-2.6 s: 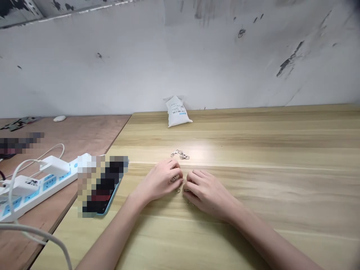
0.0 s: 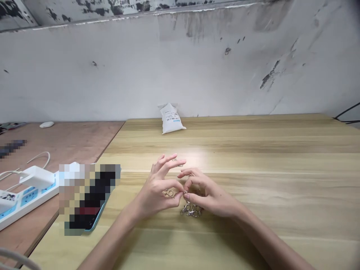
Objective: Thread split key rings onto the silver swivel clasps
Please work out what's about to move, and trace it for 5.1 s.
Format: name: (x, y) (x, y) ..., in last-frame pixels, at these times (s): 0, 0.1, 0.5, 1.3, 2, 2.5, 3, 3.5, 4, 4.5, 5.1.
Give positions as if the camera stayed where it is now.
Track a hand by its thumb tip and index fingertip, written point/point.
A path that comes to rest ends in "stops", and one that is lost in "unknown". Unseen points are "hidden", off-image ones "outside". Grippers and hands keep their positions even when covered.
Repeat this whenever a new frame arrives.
silver swivel clasp: (186, 193) (186, 196) (186, 192) (185, 187) (181, 182) (184, 183) (188, 185) (191, 186) stops
split key ring: (183, 192) (184, 195) (174, 184) (182, 186) (179, 181) (182, 182) (174, 179) hidden hidden hidden hidden
left hand: (181, 189)/(183, 194) (181, 190)/(184, 195) (176, 182)/(176, 184) (180, 183)/(181, 187) (179, 179)/(181, 182) (178, 179)/(181, 183) (170, 177)/(172, 181) (166, 166)/(167, 169) (173, 162)/(174, 165) (174, 162)/(174, 165) (177, 164)/(177, 167)
right hand: (186, 195)/(186, 198) (187, 195)/(188, 197) (181, 198)/(178, 204) (187, 186)/(186, 189) (185, 184)/(179, 179) (186, 184)/(185, 187) (188, 185)/(180, 186) (193, 180)/(194, 186) (191, 178)/(192, 185) (191, 178)/(192, 184) (191, 174)/(194, 183)

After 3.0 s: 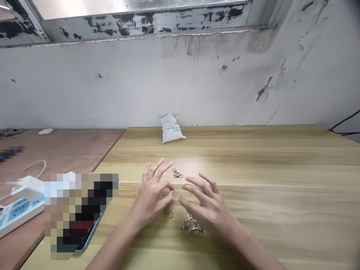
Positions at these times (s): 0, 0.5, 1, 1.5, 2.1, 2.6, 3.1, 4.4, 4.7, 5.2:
silver swivel clasp: (179, 175) (179, 175) (179, 175) (181, 177) (181, 179) (180, 179) hidden (183, 199) (187, 197) (187, 196)
left hand: (170, 188)/(172, 193) (166, 177)/(167, 180) (173, 172)/(174, 176) (174, 173)/(174, 176) (177, 175)/(177, 178) (175, 174)/(175, 178) (170, 176)/(171, 179) (178, 196)/(183, 199) (184, 198)/(186, 199) (185, 197)/(187, 200)
right hand: (189, 199)/(180, 199) (194, 193)/(195, 199) (192, 190)/(192, 198) (191, 190)/(193, 197) (192, 186)/(194, 195) (192, 186)/(194, 195) (191, 187)/(194, 196) (187, 197)/(180, 201) (189, 197)/(184, 199) (189, 195)/(184, 197)

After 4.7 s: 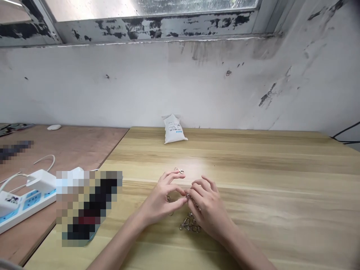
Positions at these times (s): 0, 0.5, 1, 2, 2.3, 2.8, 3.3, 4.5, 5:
split key ring: (186, 196) hidden hidden hidden hidden (181, 194) (181, 191) (179, 186) (182, 191)
left hand: (184, 197)/(186, 198) (185, 196)/(186, 199) (183, 194)/(184, 199) (184, 196)/(185, 200) (182, 197)/(183, 201) (178, 194)/(180, 197) (176, 193)/(179, 196) (174, 185)/(177, 188) (178, 189)/(182, 193)

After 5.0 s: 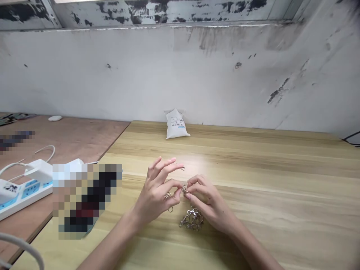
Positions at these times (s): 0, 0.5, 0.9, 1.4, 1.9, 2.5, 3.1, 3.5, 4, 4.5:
silver swivel clasp: (185, 190) (188, 191) (187, 192) (187, 204) stops
silver swivel clasp: (182, 168) (182, 168) (182, 168) (182, 168) (182, 168) (182, 176) (183, 176) (190, 191) (184, 194) (189, 186)
split key ring: (183, 188) (184, 190) (180, 191) (165, 189) (165, 189) hidden hidden hidden hidden hidden
split key ring: (177, 166) (177, 166) (177, 166) (177, 166) (177, 170) (178, 176) (180, 179) (182, 182) (186, 186) (188, 184)
left hand: (180, 186)/(183, 190) (180, 187)/(182, 190) (176, 186)/(177, 190) (169, 172)/(174, 166) (176, 166)/(180, 166) (176, 170)/(180, 174) (179, 178)/(180, 180) (187, 191)/(192, 190) (183, 186)/(185, 181) (187, 187)/(190, 184)
right hand: (188, 195)/(186, 199) (193, 193)/(191, 197) (198, 188)/(192, 190) (196, 194)/(191, 196) (193, 189)/(191, 193) (192, 189)/(190, 193) (192, 188)/(190, 192) (187, 191)/(179, 191) (189, 188)/(186, 199) (187, 189)/(181, 182)

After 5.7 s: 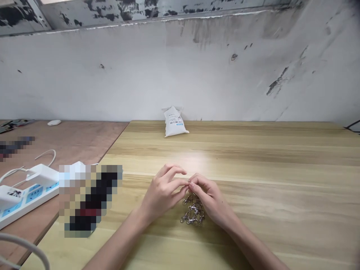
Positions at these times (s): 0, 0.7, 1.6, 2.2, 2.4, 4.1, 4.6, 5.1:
silver swivel clasp: (188, 184) (187, 180) (190, 184) (191, 181) (191, 179) hidden hidden (206, 193)
split key ring: (187, 182) (183, 178) (185, 183) (176, 177) (176, 176) (178, 175) stops
left hand: (186, 184)/(190, 186) (177, 178)/(180, 181) (180, 183)/(183, 187) (172, 179)/(174, 181) (171, 177)/(173, 179) (177, 176)/(176, 178) stops
right hand: (190, 182)/(191, 195) (192, 185)/(188, 183) (194, 185)/(192, 185) (194, 184)/(189, 186) (196, 178)/(191, 176) unknown

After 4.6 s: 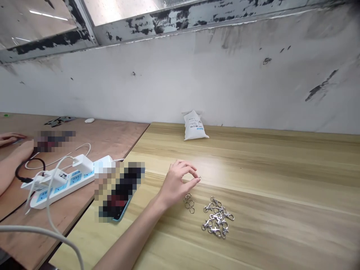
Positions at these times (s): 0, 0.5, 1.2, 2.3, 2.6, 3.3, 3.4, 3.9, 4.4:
silver swivel clasp: hidden (234, 201) (207, 181) (208, 186) (210, 185) (207, 188) (207, 188) (210, 202) (207, 204)
split key ring: (200, 178) (201, 180) (203, 181) (206, 185) (208, 184) (206, 187) (205, 184) (180, 163) (187, 183)
left hand: (199, 180)/(198, 181) (199, 180)/(198, 181) (202, 184)/(202, 186) (209, 189)/(209, 183) (206, 185)/(207, 188) (204, 186)/(205, 188) (203, 184)/(204, 187) (178, 163)/(179, 164) (186, 184)/(188, 185)

